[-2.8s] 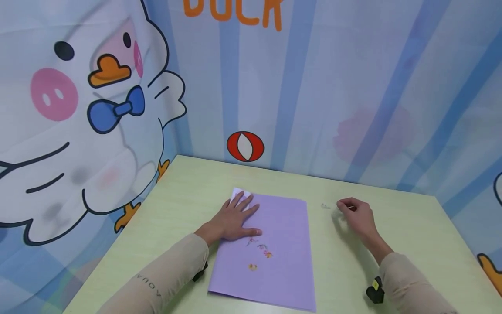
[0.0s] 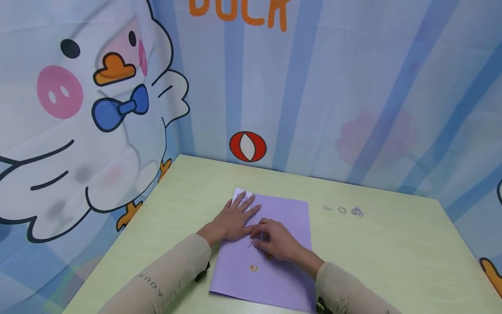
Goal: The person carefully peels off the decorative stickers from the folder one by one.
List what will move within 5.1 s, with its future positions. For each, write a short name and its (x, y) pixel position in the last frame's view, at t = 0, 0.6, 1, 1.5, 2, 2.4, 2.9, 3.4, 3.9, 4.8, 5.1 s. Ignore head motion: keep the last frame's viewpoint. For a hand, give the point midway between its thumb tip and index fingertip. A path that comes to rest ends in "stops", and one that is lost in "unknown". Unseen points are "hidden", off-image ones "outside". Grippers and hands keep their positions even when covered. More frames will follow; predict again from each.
small flower sprig sticker: (252, 242) (253, 240) (261, 232) (272, 228) (287, 223) (293, 220) (314, 216) (332, 210) (358, 207) (373, 215) (374, 216)
right hand: (251, 233) (253, 232) (260, 225) (273, 222) (287, 215) (293, 213) (312, 210) (329, 204) (352, 202) (367, 210) (368, 210)

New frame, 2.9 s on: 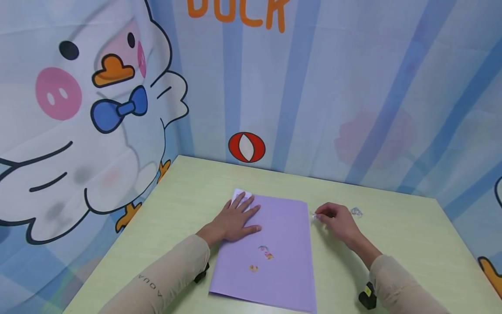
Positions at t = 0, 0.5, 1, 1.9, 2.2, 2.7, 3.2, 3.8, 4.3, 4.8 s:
small flower sprig sticker: (313, 216) (331, 210) (357, 207) (372, 215) stops
right hand: (311, 210) (328, 204) (351, 202) (366, 209) (367, 210) (365, 210) (356, 208) (326, 208) (312, 210) (299, 216)

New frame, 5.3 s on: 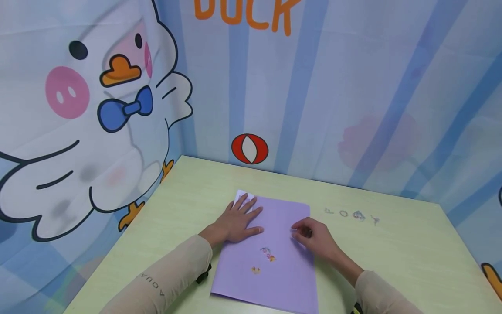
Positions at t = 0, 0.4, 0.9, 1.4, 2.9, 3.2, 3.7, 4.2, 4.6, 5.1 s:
pink and orange figure sticker: (268, 254) (268, 254) (268, 254) (267, 254) (275, 242) (279, 237) (281, 237) (284, 236) (297, 230) (325, 219)
right hand: (289, 226) (278, 232) (266, 240) (264, 243) (271, 231) (277, 229) (280, 230) (284, 229) (297, 223) (323, 214)

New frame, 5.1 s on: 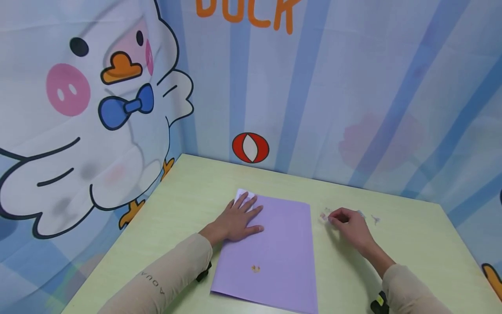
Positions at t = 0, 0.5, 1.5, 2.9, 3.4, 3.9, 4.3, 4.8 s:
pink and orange figure sticker: (325, 219) (349, 217) (385, 218) (391, 225) stops
right hand: (323, 214) (344, 212) (379, 213) (385, 219) (344, 209) (312, 212) (306, 215) (289, 229)

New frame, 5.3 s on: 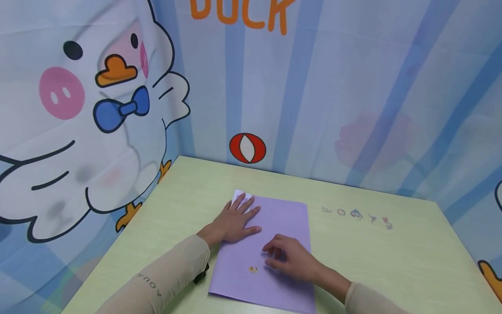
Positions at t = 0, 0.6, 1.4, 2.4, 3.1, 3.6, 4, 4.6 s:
small orange heart sticker: (253, 269) (253, 269) (257, 261) (268, 256) (319, 214) (328, 218) stops
right hand: (263, 249) (255, 260) (257, 253) (266, 247) (316, 208) (324, 214) stops

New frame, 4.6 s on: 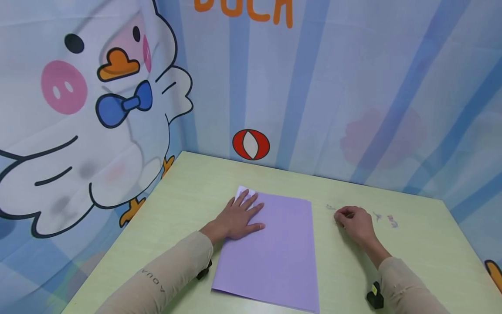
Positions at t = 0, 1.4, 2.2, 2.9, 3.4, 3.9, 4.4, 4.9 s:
purple folder: (269, 245) (269, 244) (269, 221) (279, 204) (281, 213) (269, 223) (271, 212) (272, 214)
right hand: (330, 210) (269, 254) (269, 218) (286, 189) (296, 194) (294, 201) (302, 202) (307, 201)

